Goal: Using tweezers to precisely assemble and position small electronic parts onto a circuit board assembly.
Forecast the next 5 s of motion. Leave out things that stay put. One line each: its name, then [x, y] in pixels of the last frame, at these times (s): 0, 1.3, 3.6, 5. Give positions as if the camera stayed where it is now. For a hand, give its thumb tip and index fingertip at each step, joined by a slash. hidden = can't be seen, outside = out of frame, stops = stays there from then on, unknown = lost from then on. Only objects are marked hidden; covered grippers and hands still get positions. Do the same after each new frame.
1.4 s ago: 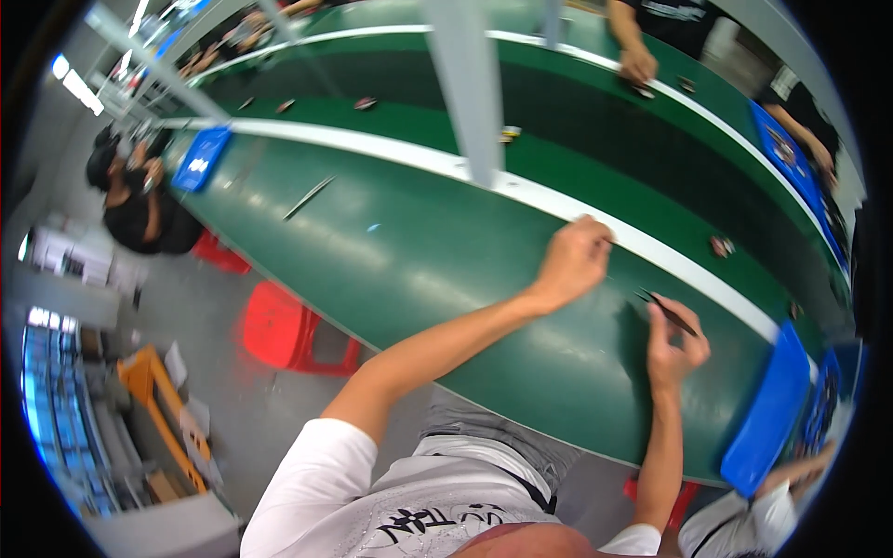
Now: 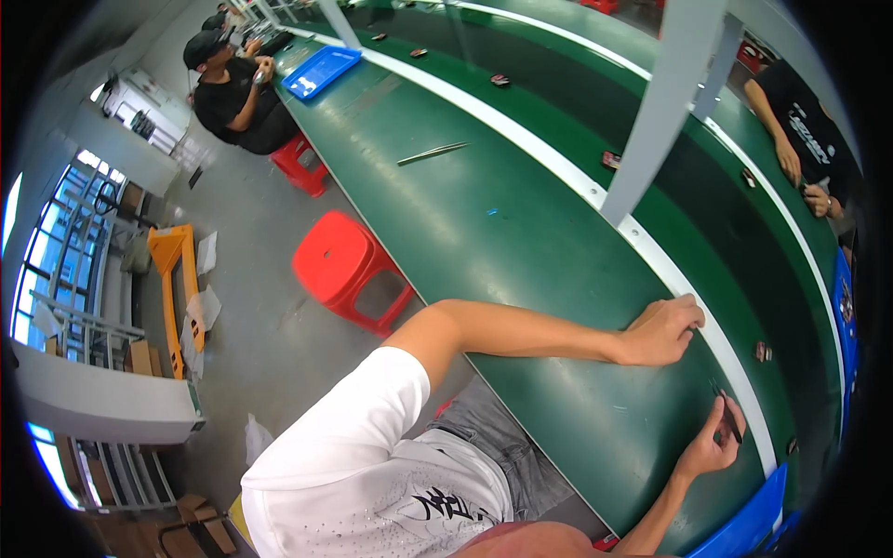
black tweezers: [728, 414] [718, 416] [724, 381] [718, 377]
small black circuit board assembly: [763, 352] [757, 342] [704, 343] [704, 347]
left hand: [686, 335]/[695, 328] [750, 335]/[741, 333] [675, 304]/[668, 300] [676, 309]/[668, 305]
right hand: [722, 403]/[729, 400] [710, 402]/[717, 401] [714, 370]/[723, 376] [706, 371]/[714, 376]

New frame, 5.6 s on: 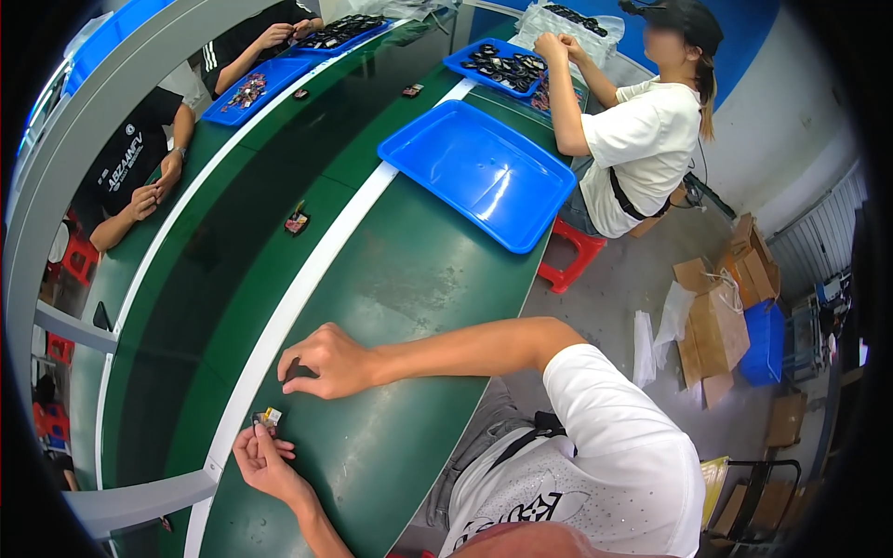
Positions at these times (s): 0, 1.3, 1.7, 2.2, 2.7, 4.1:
black tweezers: [293, 370] [306, 373] [314, 373] [310, 372] [314, 378] [312, 371]
small black circuit board assembly: [265, 421] [296, 411] stops
left hand: [257, 427]/[258, 428] [289, 418]/[283, 411] stops
right hand: [288, 389]/[289, 376] [304, 396]/[298, 385] [309, 395]/[305, 384] [307, 397]/[304, 384] [310, 401]/[305, 387] [306, 392]/[304, 384]

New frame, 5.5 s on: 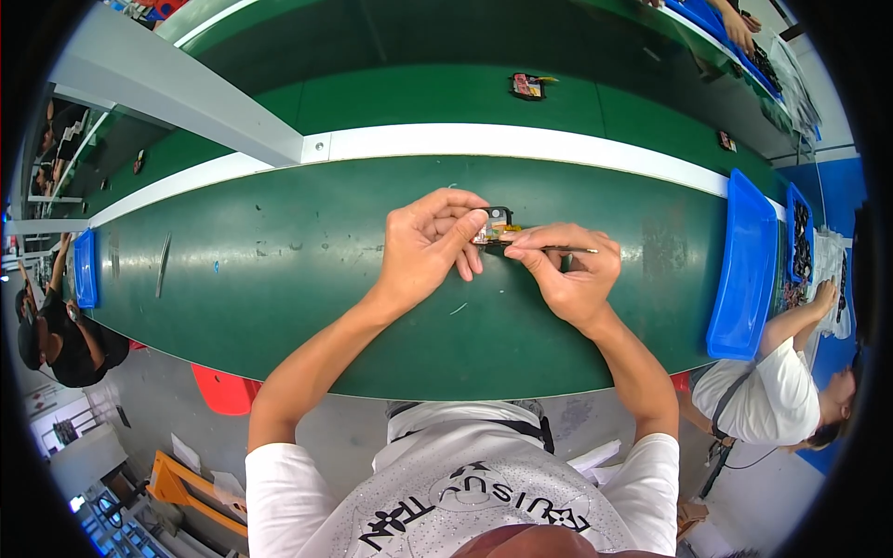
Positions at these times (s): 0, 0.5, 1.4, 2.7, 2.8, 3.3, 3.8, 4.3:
black tweezers: [547, 248] [546, 242] [554, 258] [533, 228] [534, 229] [537, 221] [590, 199] [570, 239]
small black circuit board assembly: [493, 227] [492, 225] [501, 222] [369, 84] [361, 77] stops
small black circuit board assembly: [527, 86] [527, 86] [527, 86] [527, 86] [527, 86] [475, 104] [491, 243] [505, 245]
left hand: [481, 215]/[486, 207] [480, 214]/[485, 208] [498, 219]/[499, 205] [418, 57]/[404, 67] [421, 58]/[407, 69] [392, 71]/[384, 79] [447, 191]/[449, 194] [489, 225]/[492, 224]
right hand: [514, 243]/[521, 242] [516, 244]/[527, 234] [523, 249]/[528, 254] [510, 227]/[526, 226] [512, 227]/[528, 227] [513, 227]/[527, 223] [563, 200]/[572, 195] [538, 244]/[550, 236]

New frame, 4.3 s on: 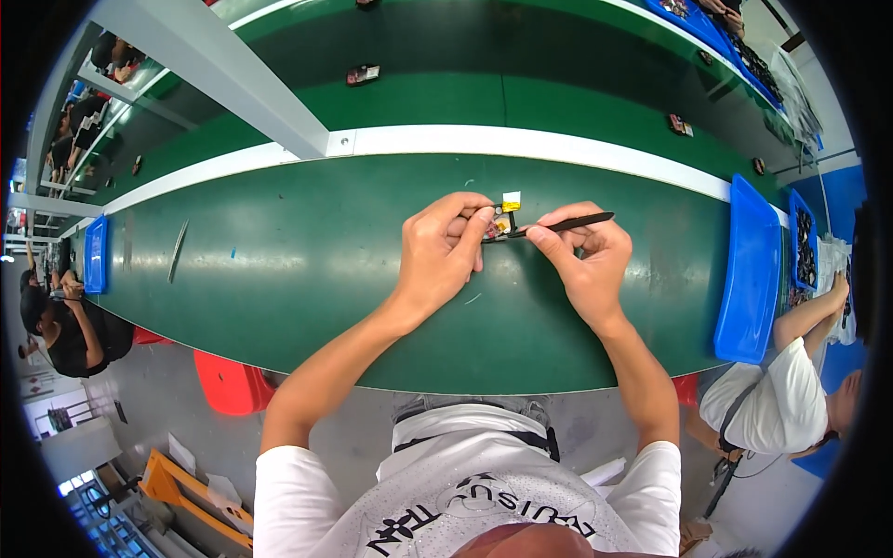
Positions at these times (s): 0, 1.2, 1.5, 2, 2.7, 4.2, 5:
black tweezers: [561, 225] [567, 221] [567, 218] [563, 235] [563, 235] [547, 245] [545, 269]
left hand: [487, 214]/[491, 215] [493, 224]/[499, 213] [494, 221]/[498, 212] [492, 218]/[501, 215] [490, 220]/[497, 211] [487, 217]/[495, 222] [492, 236]/[495, 216]
right hand: [532, 229]/[543, 222] [534, 230]/[543, 222] [537, 228]/[541, 220] [532, 238]/[541, 229] [531, 237]/[540, 231] [518, 249]/[528, 238] [514, 259]/[516, 259]

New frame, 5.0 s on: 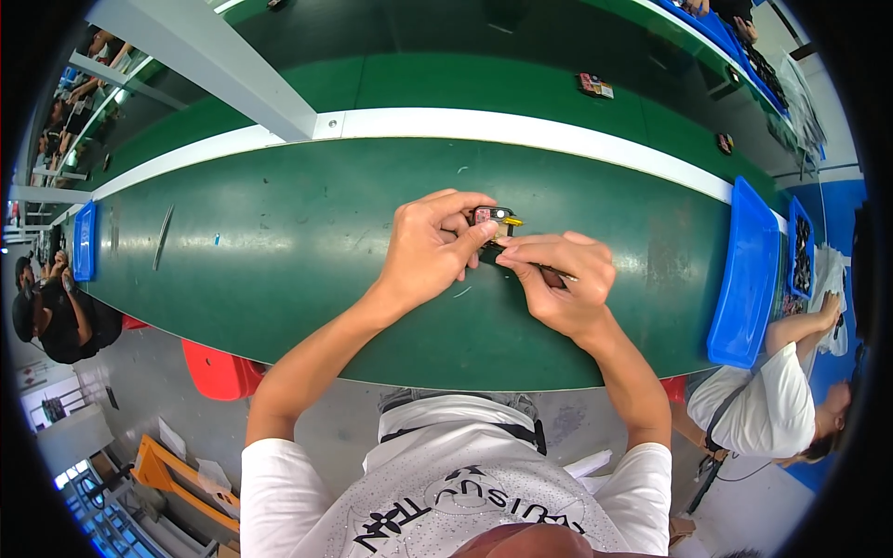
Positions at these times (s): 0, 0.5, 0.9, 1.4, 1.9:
black tweezers: [541, 266] [526, 256] [557, 211] [541, 220] [530, 224]
small black circuit board assembly: [493, 227] [487, 222] [445, 89] [425, 82] [408, 77]
small black circuit board assembly: [596, 86] [596, 86] [596, 86] [596, 86] [573, 86]
left hand: [487, 228]/[491, 206] [485, 223]/[487, 213] [448, 89]/[444, 82] [503, 54]/[495, 46] [532, 71]/[519, 69]
right hand: [509, 254]/[511, 255] [505, 250]/[507, 251] [531, 208]/[546, 201] [515, 223]/[527, 217] [505, 226]/[517, 215]

